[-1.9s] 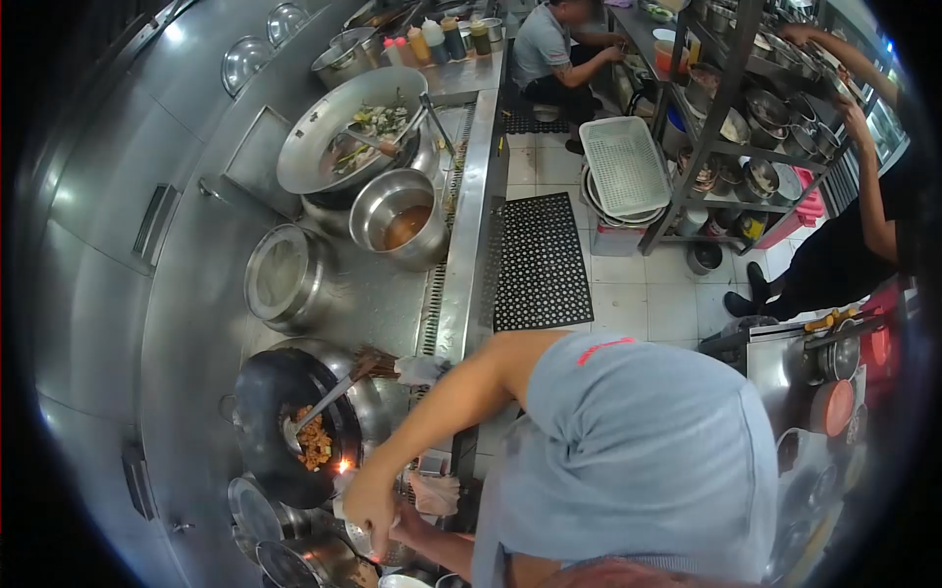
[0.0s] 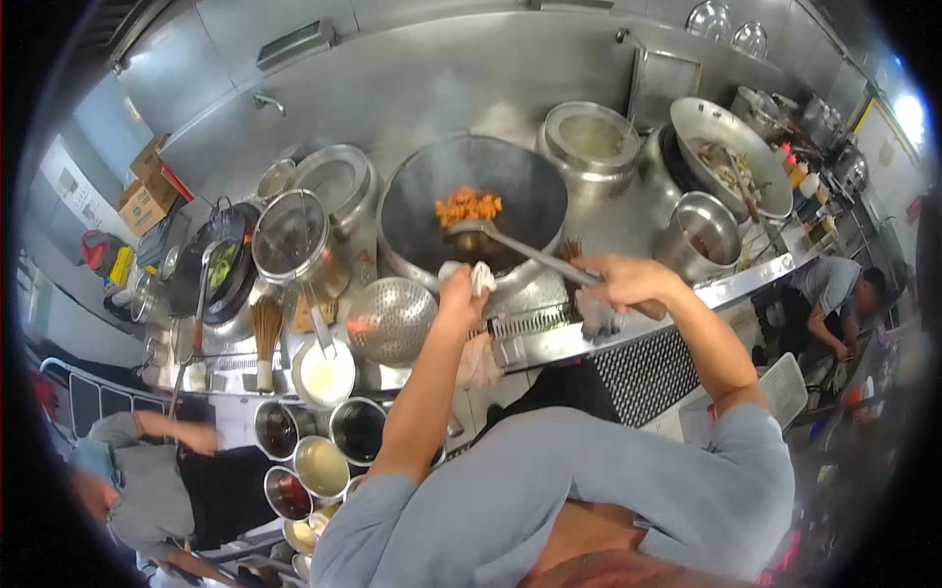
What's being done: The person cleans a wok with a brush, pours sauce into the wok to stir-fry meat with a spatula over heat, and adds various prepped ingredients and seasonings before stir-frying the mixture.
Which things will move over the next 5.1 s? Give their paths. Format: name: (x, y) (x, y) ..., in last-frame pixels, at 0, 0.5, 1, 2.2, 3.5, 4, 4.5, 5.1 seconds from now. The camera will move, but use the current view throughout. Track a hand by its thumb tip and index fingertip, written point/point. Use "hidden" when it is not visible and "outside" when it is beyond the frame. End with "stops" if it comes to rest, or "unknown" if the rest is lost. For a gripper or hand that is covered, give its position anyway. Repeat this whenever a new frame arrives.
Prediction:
long-handled metal ladle: (542, 257) (544, 221) (524, 242) (565, 151) (371, 410) (372, 407) (363, 412) (366, 376)
white folded cloth: (469, 276) (462, 285) (469, 268) (333, 441) (323, 422) (320, 422) (316, 432) (370, 488)
left hand: (472, 270)/(476, 266) (469, 282)/(469, 281) (468, 257)/(472, 258) (305, 436)/(320, 417) (310, 416)/(317, 406) (308, 415)/(314, 404) (302, 427)/(310, 417) (345, 494)/(364, 465)
right hand: (587, 297)/(573, 266) (577, 281)/(574, 255) (551, 279)/(543, 257) (587, 211)/(583, 183) (410, 454)/(400, 436) (412, 452)/(407, 435) (392, 455)/(383, 448) (412, 419)/(400, 410)

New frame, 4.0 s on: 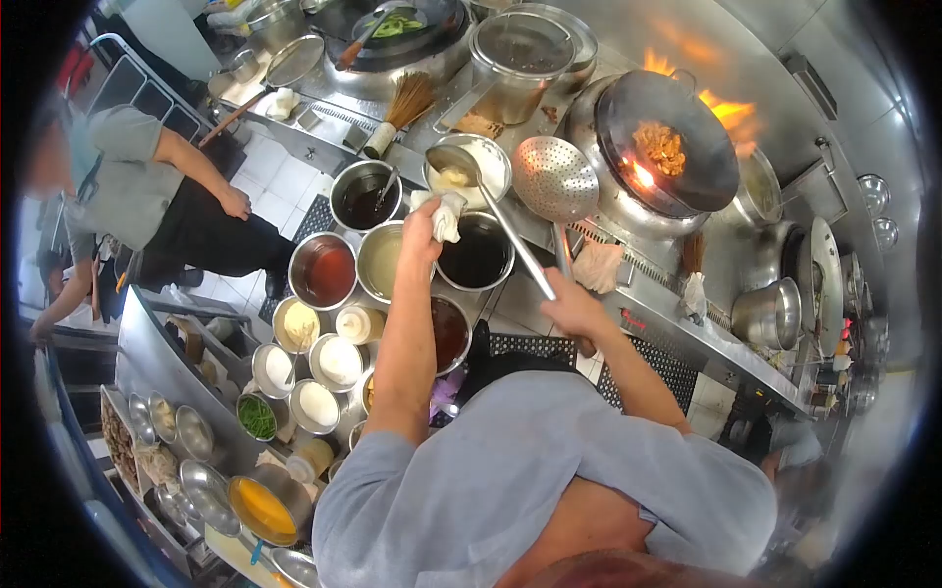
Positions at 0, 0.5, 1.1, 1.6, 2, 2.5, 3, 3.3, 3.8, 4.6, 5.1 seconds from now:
long-handled metal ladle: (511, 235) (524, 229) (605, 207) (791, 213) (772, 213) (804, 246) (826, 249) (795, 225) (794, 220) (810, 225) (753, 228)
white folded cloth: (440, 215) (436, 220) (490, 311) (626, 311) (669, 199) (674, 210) (679, 220) (671, 232) (669, 228) (661, 217) (648, 284)
left hand: (435, 199)/(446, 194) (429, 206)/(438, 203) (466, 301)/(493, 283) (620, 300)/(623, 290) (667, 182)/(674, 192) (676, 207)/(677, 205) (682, 214)/(685, 213) (675, 230)/(675, 225) (674, 222)/(675, 221) (665, 211)/(663, 208) (652, 261)/(651, 264)
right hand: (546, 300)/(546, 281) (559, 289)/(542, 277) (588, 268)/(571, 254) (732, 258)/(717, 245) (727, 240)/(720, 229) (755, 281)/(740, 254) (776, 283)/(762, 274) (752, 260)/(738, 250) (747, 255)/(734, 244) (755, 269)/(747, 259) (710, 288)/(691, 285)

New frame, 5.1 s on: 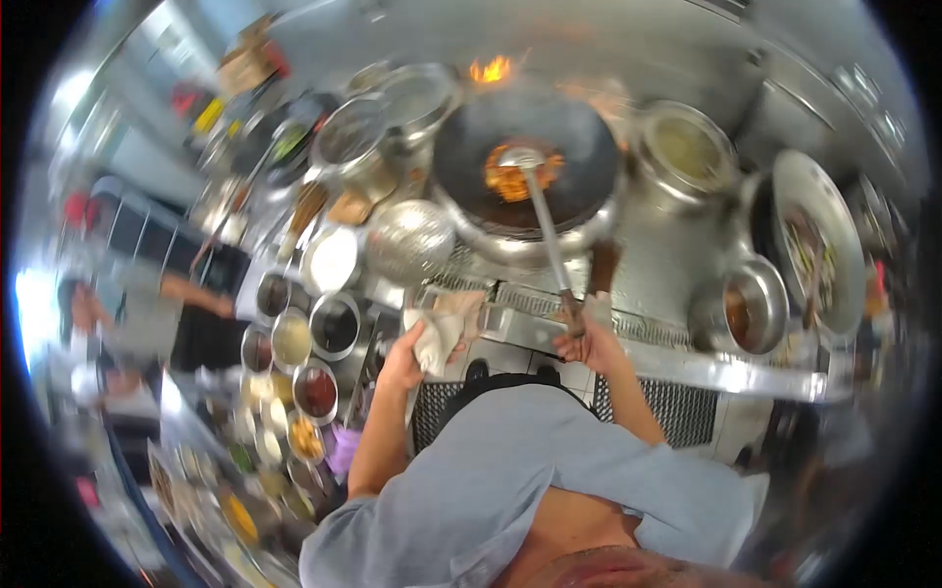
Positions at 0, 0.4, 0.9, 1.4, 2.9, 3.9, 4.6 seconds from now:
white folded cloth: (433, 338) (411, 502) (423, 569) (375, 585) (448, 526) (441, 583) (408, 486)
small steel bowl for chopped vegetables: hidden (327, 577) (327, 577) (322, 577) (340, 234) outside hidden
left hand: (421, 316)/(448, 315) (391, 496)/(391, 482) (405, 569)/(402, 561) (367, 586)/(357, 574) (435, 528)/(443, 510) outside/(435, 573) (398, 490)/(406, 474)
right hand: (577, 316)/(559, 316) (525, 395)/(523, 386) (504, 402)/(504, 395) (336, 563)/(322, 562) (396, 242)/(399, 245) outside (432, 494)/(425, 486)

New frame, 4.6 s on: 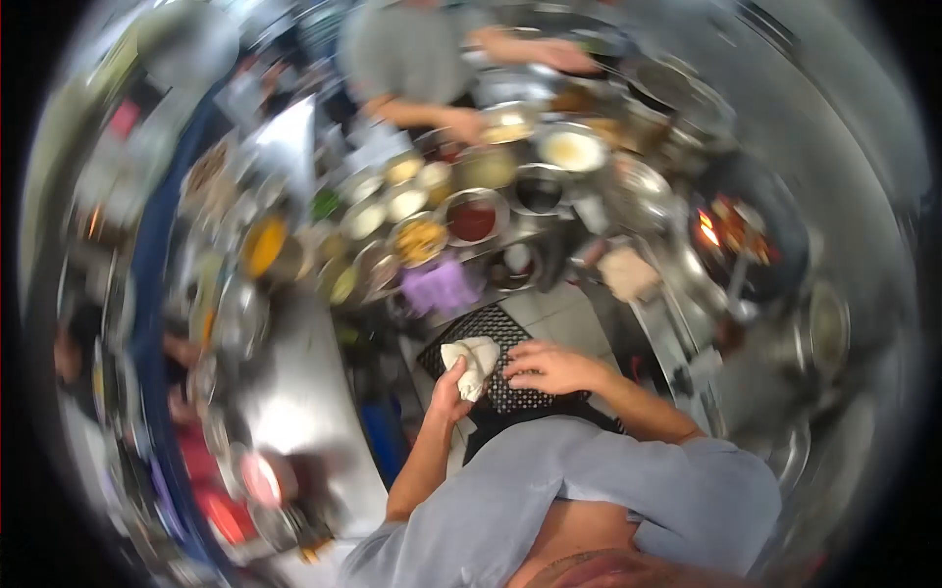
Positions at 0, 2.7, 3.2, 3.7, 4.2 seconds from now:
long-handled metal ladle: (736, 287) (775, 272) (785, 272) (781, 266) (778, 269)
white folded cloth: (471, 365) (694, 275) (698, 264) (715, 248) (719, 240)
left hand: (462, 359)/(478, 353) (711, 259)/(710, 257) (709, 257)/(711, 255) (721, 246)/(722, 248) (721, 243)/(722, 248)
right hand: (517, 386)/(511, 375) (762, 332)/(775, 313) (772, 330)/(785, 314) (765, 322)/(772, 304) (767, 318)/(775, 298)

